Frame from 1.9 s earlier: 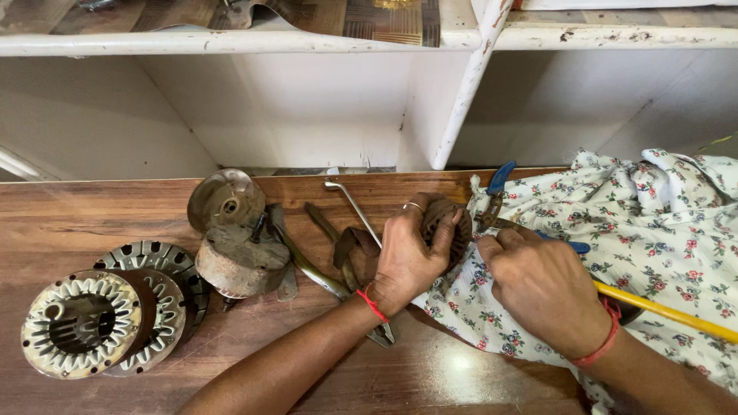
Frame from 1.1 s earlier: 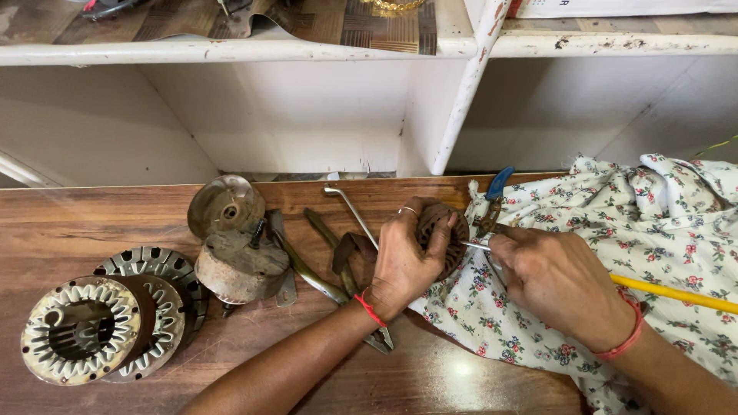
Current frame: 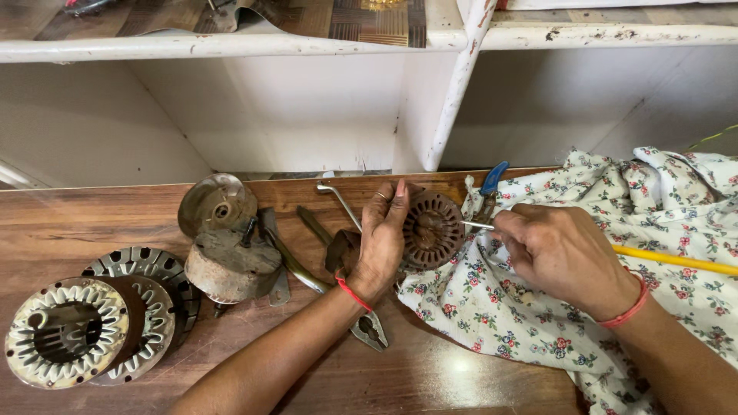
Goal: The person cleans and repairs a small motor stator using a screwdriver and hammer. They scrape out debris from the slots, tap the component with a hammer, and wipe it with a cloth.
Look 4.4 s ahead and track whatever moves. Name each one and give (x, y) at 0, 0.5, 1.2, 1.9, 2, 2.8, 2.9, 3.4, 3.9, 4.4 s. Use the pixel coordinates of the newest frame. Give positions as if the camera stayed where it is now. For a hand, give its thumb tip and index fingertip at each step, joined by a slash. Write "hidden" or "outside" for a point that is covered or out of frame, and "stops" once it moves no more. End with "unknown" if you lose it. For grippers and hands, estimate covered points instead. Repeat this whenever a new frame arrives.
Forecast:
small rusty slotted motor stator: (431, 231) (432, 230) (447, 218) (430, 220) (430, 222) (429, 223) (429, 222) (427, 223) (440, 225) (434, 224)
long yellow screwdriver with green handle: (641, 254) (638, 261) (639, 280) (635, 279) (637, 276) (632, 278) (632, 278) (626, 281) (628, 281) (634, 262)
left hand: (402, 186)/(416, 189) (411, 190)/(419, 201) (450, 216)/(432, 183) (419, 197)/(421, 181) (420, 197)/(424, 181) (420, 198)/(421, 183) (421, 199)/(421, 185) (418, 199)/(419, 184) (438, 212)/(433, 185) (430, 205)/(427, 181)
right hand: (504, 239)/(511, 235) (517, 253)/(506, 238) (509, 253)/(490, 229) (519, 253)/(500, 232) (522, 255)/(503, 231) (518, 258)/(495, 227) (516, 257)/(499, 233) (509, 256)/(498, 235) (497, 269)/(490, 240) (524, 254)/(506, 240)

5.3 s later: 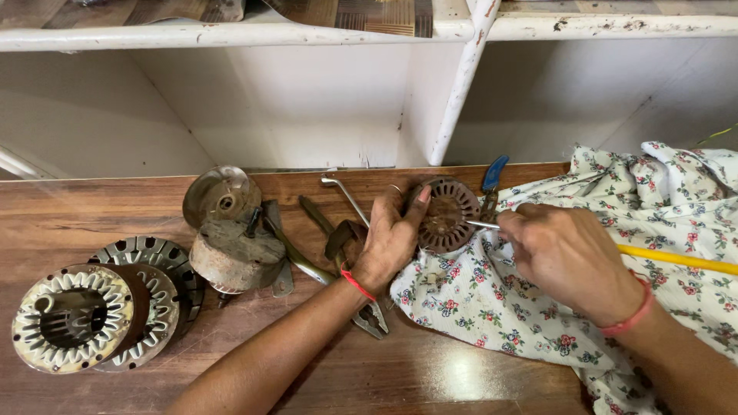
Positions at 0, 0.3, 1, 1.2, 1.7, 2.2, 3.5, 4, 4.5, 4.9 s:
small rusty slotted motor stator: (445, 214) (447, 215) (462, 211) (465, 222) (465, 205) (440, 187) (436, 203) (434, 204) (440, 209) (442, 209)
long yellow screwdriver with green handle: (646, 254) (652, 251) (655, 268) stops
white floral cloth: (609, 254) (609, 254) (609, 254) (640, 256) (659, 255) (619, 253) (622, 261) stops
left hand: (427, 188)/(434, 182) (417, 184)/(433, 193) (428, 192)/(444, 197) (444, 210)/(442, 190) (448, 200)/(443, 187) (416, 182)/(419, 180) (421, 198)/(410, 196) (420, 199)/(412, 197) (425, 200)/(423, 204) (428, 201)/(422, 205)
right hand: (535, 244)/(506, 229) (532, 223)/(527, 216) (454, 258)/(480, 181) (486, 243)/(483, 220) (495, 214)/(511, 169) (457, 325)/(446, 308) (457, 230)/(474, 216) (465, 250)/(475, 240) (472, 214)/(484, 214) (472, 211)/(485, 201)

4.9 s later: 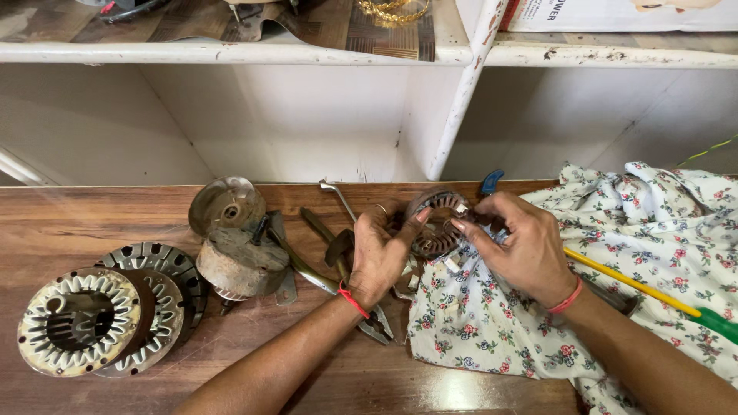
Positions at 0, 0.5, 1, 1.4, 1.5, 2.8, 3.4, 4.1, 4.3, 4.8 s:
small rusty slotted motor stator: (437, 222) (442, 223) (442, 223) (442, 222) (442, 222) (456, 221) (460, 224) (381, 194) (394, 203) (388, 208)
white floral cloth: (602, 272) (602, 272) (602, 272) (602, 272) (602, 272) (602, 272) (602, 272) (604, 273) (583, 270) (583, 270)
left hand: (424, 215)/(418, 219) (425, 213)/(424, 218) (428, 217)/(427, 220) (430, 218)/(429, 216) (431, 218)/(430, 216) (399, 193)/(379, 159) (458, 234)/(444, 217) (361, 184)/(364, 175) (377, 198)/(378, 193) (375, 203)/(373, 197)
right hand: (466, 225)/(478, 216) (472, 223)/(483, 218) (439, 261)/(445, 235) (440, 258)/(441, 248) (442, 257)/(444, 249) (475, 224)/(482, 198) (506, 200)/(499, 176) (414, 308)/(411, 282) (371, 351)/(380, 282) (356, 349)/(386, 318)

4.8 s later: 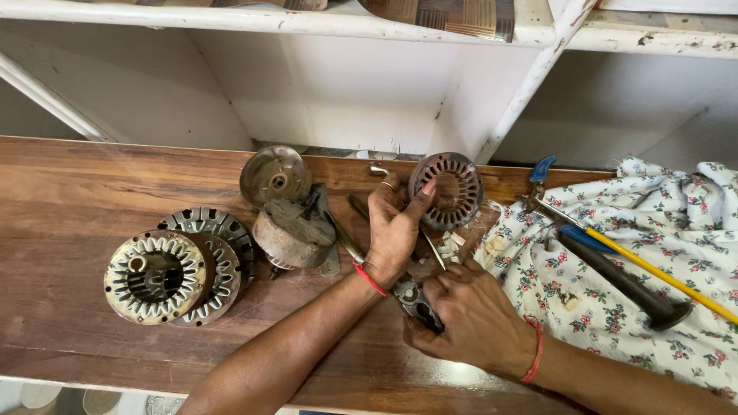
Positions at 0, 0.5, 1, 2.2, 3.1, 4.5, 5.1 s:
small rusty slotted motor stator: (445, 190) (449, 195) (452, 202) (509, 245) (506, 248) (518, 245) (517, 247)
long yellow screwdriver with green handle: (665, 277) (665, 277) (695, 281) outside stops
dark metal rod hammer with flared head: (620, 280) (620, 280) (620, 280) (702, 250) (612, 218) (607, 194) (578, 193)
left hand: (432, 185)/(429, 177) (417, 175)/(426, 177) (422, 183)/(432, 180) (501, 224)/(494, 221) (482, 223)/(472, 224) (520, 297)/(475, 171) (522, 295)/(479, 171)
right hand: (408, 324)/(437, 297) (456, 308)/(473, 288) (641, 256)/(633, 233) (681, 251)/(708, 247) (585, 222)/(614, 206) (583, 194)/(606, 176) (559, 196)/(575, 183)

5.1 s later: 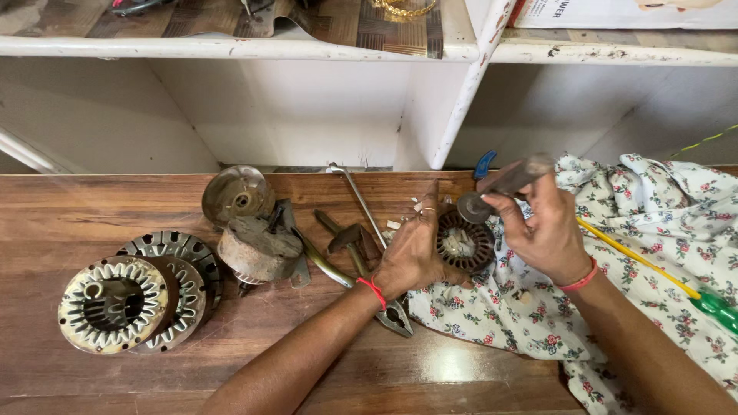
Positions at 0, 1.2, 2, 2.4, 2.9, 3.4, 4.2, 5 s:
small rusty slotted motor stator: (462, 242) (463, 236) (459, 216) (439, 219) (467, 237) (462, 242) stops
dark metal rod hammer with flared head: (505, 188) (502, 224) (555, 195) (580, 191) (570, 189) (573, 183) (499, 190) (490, 194)
left hand: (470, 285)/(424, 175) (472, 278)/(422, 161) (477, 244)/(430, 163) (399, 184)/(434, 190) (476, 278)/(470, 227) (454, 292)/(448, 190) (452, 288)/(416, 175) (457, 290)/(417, 166)
right hand: (488, 192)/(500, 180) (488, 234)/(490, 214) (549, 182)/(542, 187) (568, 178)/(557, 177) (552, 183)/(548, 178) (545, 186)/(549, 171) (480, 201)/(487, 181) (466, 207)/(468, 192)

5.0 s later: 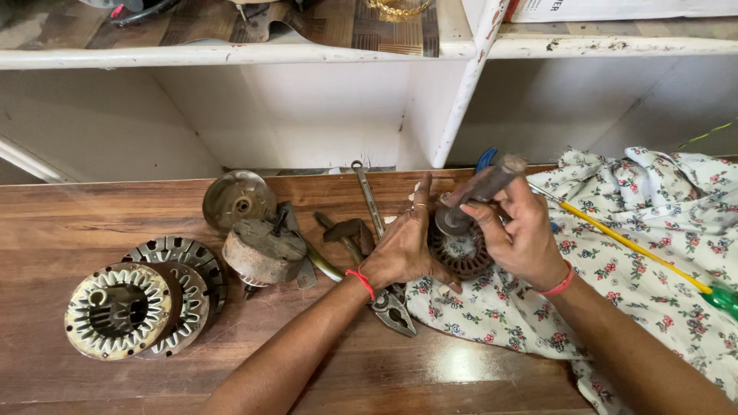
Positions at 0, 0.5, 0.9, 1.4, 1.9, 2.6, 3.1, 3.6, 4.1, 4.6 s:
small rusty slotted motor stator: (461, 244) (462, 244) (463, 245) (464, 243) (433, 211) (353, 186) (377, 195) (444, 206) (441, 217) (442, 216)
dark metal rod hammer with flared head: (480, 194) (572, 173) (585, 223) (594, 250) stops
dark brown sandpaper scrap: (348, 233) (348, 233) (348, 233) (348, 233) (348, 233) (354, 229) (422, 221) (510, 196) (515, 185) (479, 210)
left hand: (459, 290)/(416, 166) (462, 289)/(431, 166) (462, 286)/(451, 174) (459, 293)/(470, 188) (427, 204)/(407, 148) (361, 180)/(329, 131) (379, 189)/(356, 149) (444, 200)/(431, 161) (445, 185)/(437, 186) (452, 185)/(443, 186)
right hand: (465, 206)/(467, 192) (563, 193)/(573, 173) (577, 238)/(598, 219) (511, 218)/(504, 192) (492, 213)/(502, 198) (397, 247)/(375, 230) (438, 250)/(439, 247) (501, 207)/(511, 205) (485, 214)/(474, 195) (467, 217)/(468, 200)

